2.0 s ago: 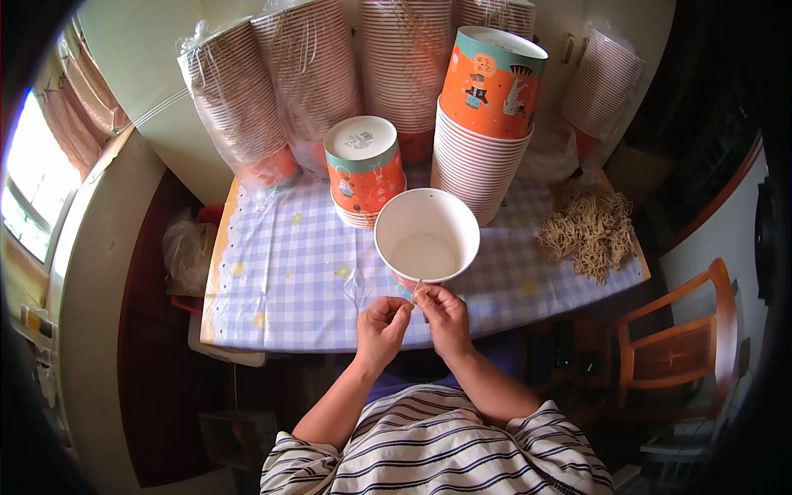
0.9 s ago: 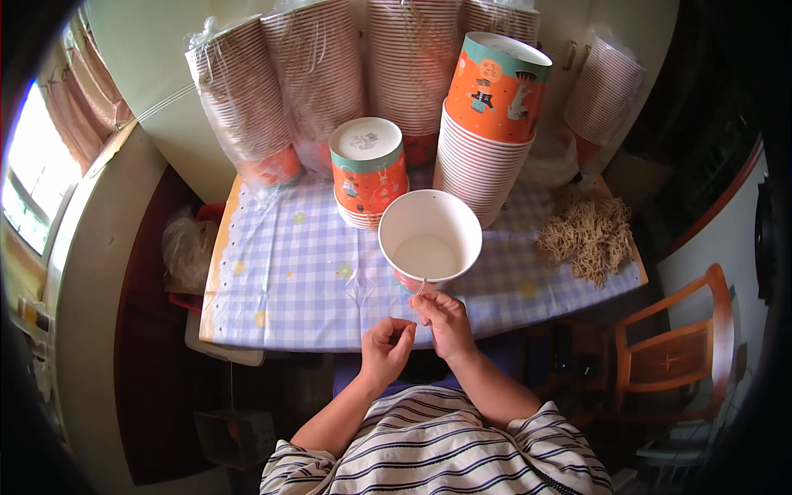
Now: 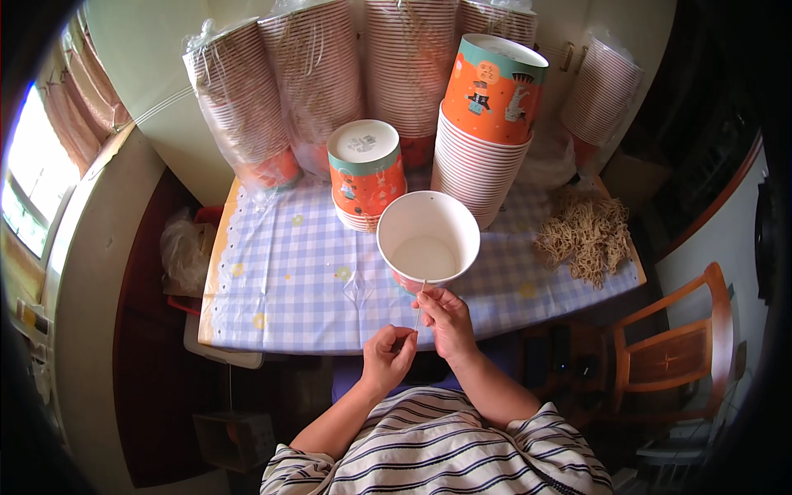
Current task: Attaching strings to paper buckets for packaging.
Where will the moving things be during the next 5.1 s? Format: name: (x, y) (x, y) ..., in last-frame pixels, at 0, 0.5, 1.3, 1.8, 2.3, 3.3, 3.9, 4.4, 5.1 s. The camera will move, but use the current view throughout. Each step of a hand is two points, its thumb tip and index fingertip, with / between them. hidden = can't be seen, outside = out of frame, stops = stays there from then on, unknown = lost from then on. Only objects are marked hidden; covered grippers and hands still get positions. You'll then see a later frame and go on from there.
tan twine string: (421, 303) (421, 301) (422, 301) (421, 300) (419, 302) (423, 292) (426, 285) stops

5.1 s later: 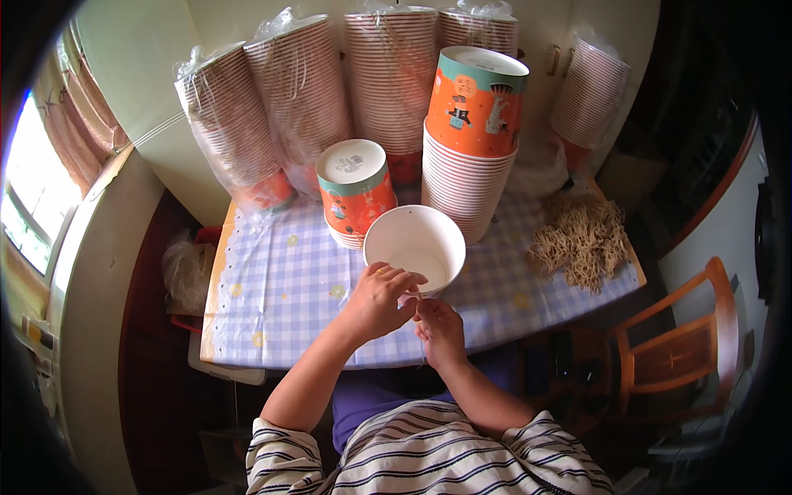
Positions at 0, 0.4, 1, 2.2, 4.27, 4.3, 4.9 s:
tan twine string: (417, 298) (418, 300) (419, 309) (421, 306) (437, 361) (437, 360) (422, 359)
left hand: (412, 301)/(421, 283) (415, 299)/(423, 284) (416, 298)/(425, 285) (414, 295)/(425, 282) (398, 387)/(407, 396) (387, 389)/(395, 397) (347, 373)/(355, 384)
right hand: (422, 303)/(416, 307) (420, 306)/(416, 304) (424, 301)/(416, 308) (418, 301)/(415, 303) (451, 314)/(439, 321) (454, 310)/(443, 318) (452, 309)/(443, 316)

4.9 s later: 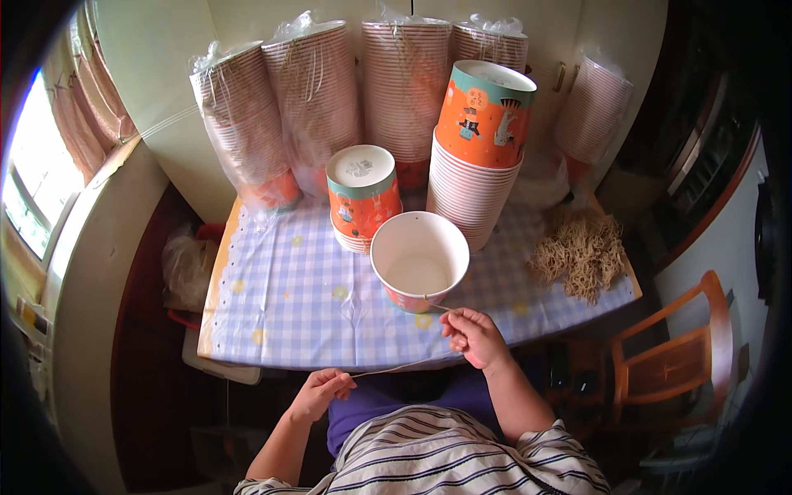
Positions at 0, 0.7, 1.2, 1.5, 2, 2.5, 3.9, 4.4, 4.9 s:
tan twine string: (421, 363) (419, 322) (426, 327) (427, 327) (432, 330) (435, 326) (429, 322) stops
left hand: (346, 374)/(353, 385) (408, 357)/(417, 367) (393, 342)/(413, 354) (408, 355)/(415, 359) (413, 362)/(416, 366) (413, 366)/(414, 367) (408, 361)/(408, 359) stops
right hand: (452, 314)/(443, 320) (396, 378)/(397, 344) (426, 343)/(427, 338) (430, 342)/(431, 337) (435, 343)/(437, 339) (419, 374)/(408, 348) (423, 360)/(420, 350) stops

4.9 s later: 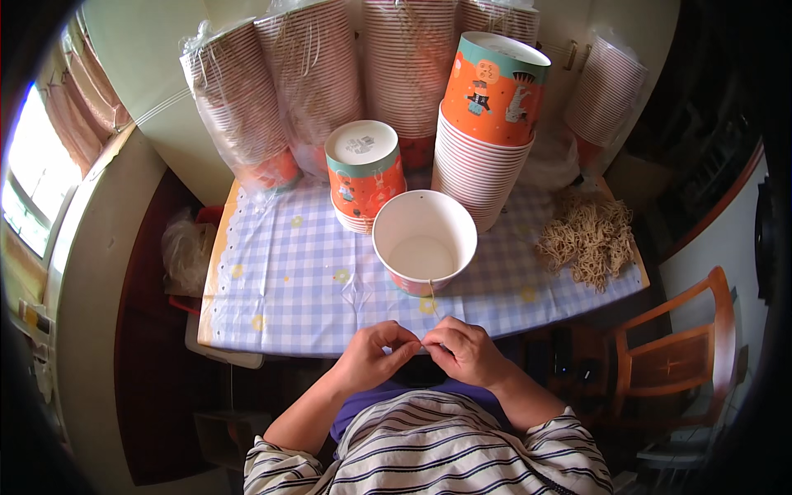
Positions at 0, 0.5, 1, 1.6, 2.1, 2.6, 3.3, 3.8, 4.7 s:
orange paper bucket with white inside: (424, 241) (424, 241) (424, 241) (424, 241) (422, 244) (435, 287) (433, 292) (433, 292) (455, 275)
tan twine string: (434, 308) (436, 308) (437, 308) (435, 307) (449, 321) (456, 262) (429, 266) (429, 265) (419, 315)
left hand: (417, 347)/(415, 344) (414, 349)/(414, 344) (408, 349)/(412, 344) (417, 337)/(421, 329) (405, 204)/(408, 196) (378, 264)/(386, 276) (380, 272)/(383, 268) (383, 271)/(386, 267) (387, 316)/(393, 320)
right hand: (430, 347)/(429, 340) (427, 350)/(429, 342) (425, 349)/(426, 342) (435, 335)/(438, 330) (468, 314)/(468, 311) (432, 264)/(433, 263) (400, 265)/(399, 267) (399, 264)/(395, 265) (424, 342)/(425, 314)

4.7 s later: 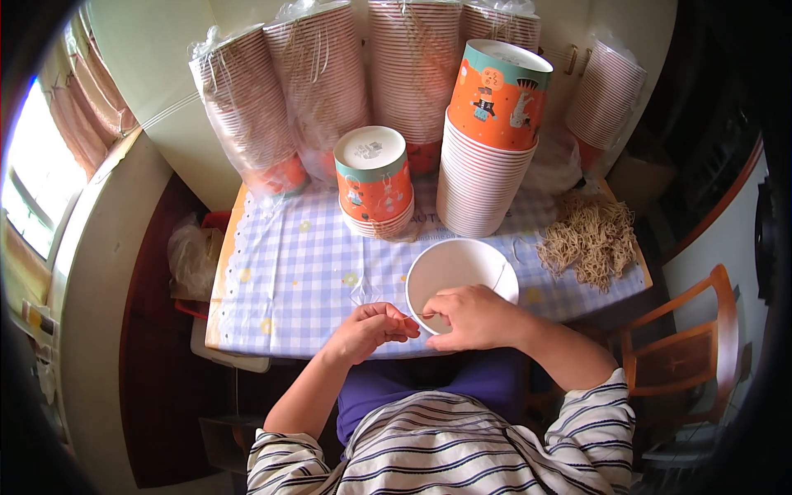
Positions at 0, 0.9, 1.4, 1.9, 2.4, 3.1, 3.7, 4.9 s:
orange paper bucket with white inside: (462, 277) (456, 251) (454, 258) (452, 258) (452, 269) (421, 259) stops
tan twine string: (427, 317) (420, 301) (418, 301) (415, 306) (416, 309) (401, 305) stops
left hand: (395, 318)/(401, 322) (402, 297)/(410, 297) (412, 312)/(414, 304) (407, 315)/(408, 311) (410, 331)/(406, 325) (406, 329)/(404, 326) (409, 329)/(406, 326) (400, 331)/(402, 329)
right hand: (432, 342)/(432, 316) (438, 298)/(429, 294) (420, 281)/(416, 272) (428, 307)/(425, 302) (431, 335)/(435, 334) (425, 326)/(417, 321) (429, 320)/(420, 319) (427, 319)/(423, 319)

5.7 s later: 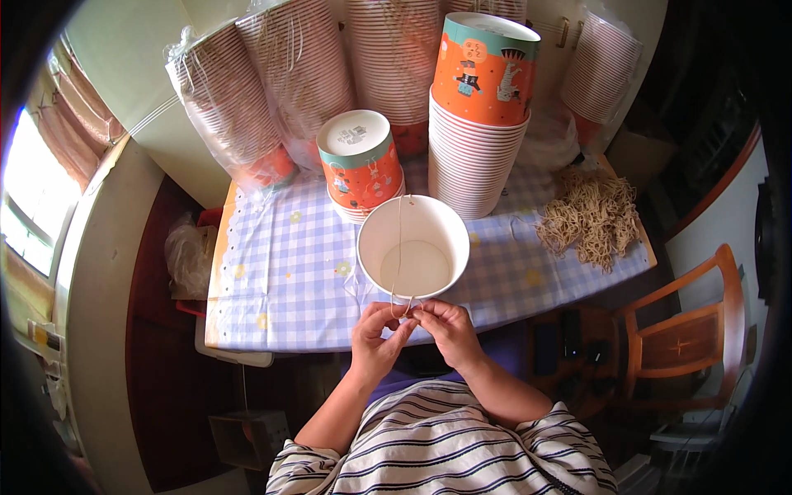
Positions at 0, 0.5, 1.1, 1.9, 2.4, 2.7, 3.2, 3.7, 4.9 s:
tan twine string: (394, 296) (394, 294) (395, 294) (397, 294) (397, 292) (399, 293) (392, 289) (375, 292) (389, 293)
left hand: (409, 323)/(405, 309) (400, 320)/(397, 317) (396, 315)/(396, 317) (399, 319)/(402, 322) (397, 319)/(400, 322) (397, 317)/(397, 320) (390, 306)/(385, 309) (406, 325)/(407, 314) (417, 337)/(421, 330)
right hand: (416, 312)/(409, 314) (418, 310)/(412, 312) (415, 313)/(412, 311) (413, 313)/(416, 310) (413, 321)/(409, 313) (407, 321)/(406, 318) (423, 308)/(417, 307) stops

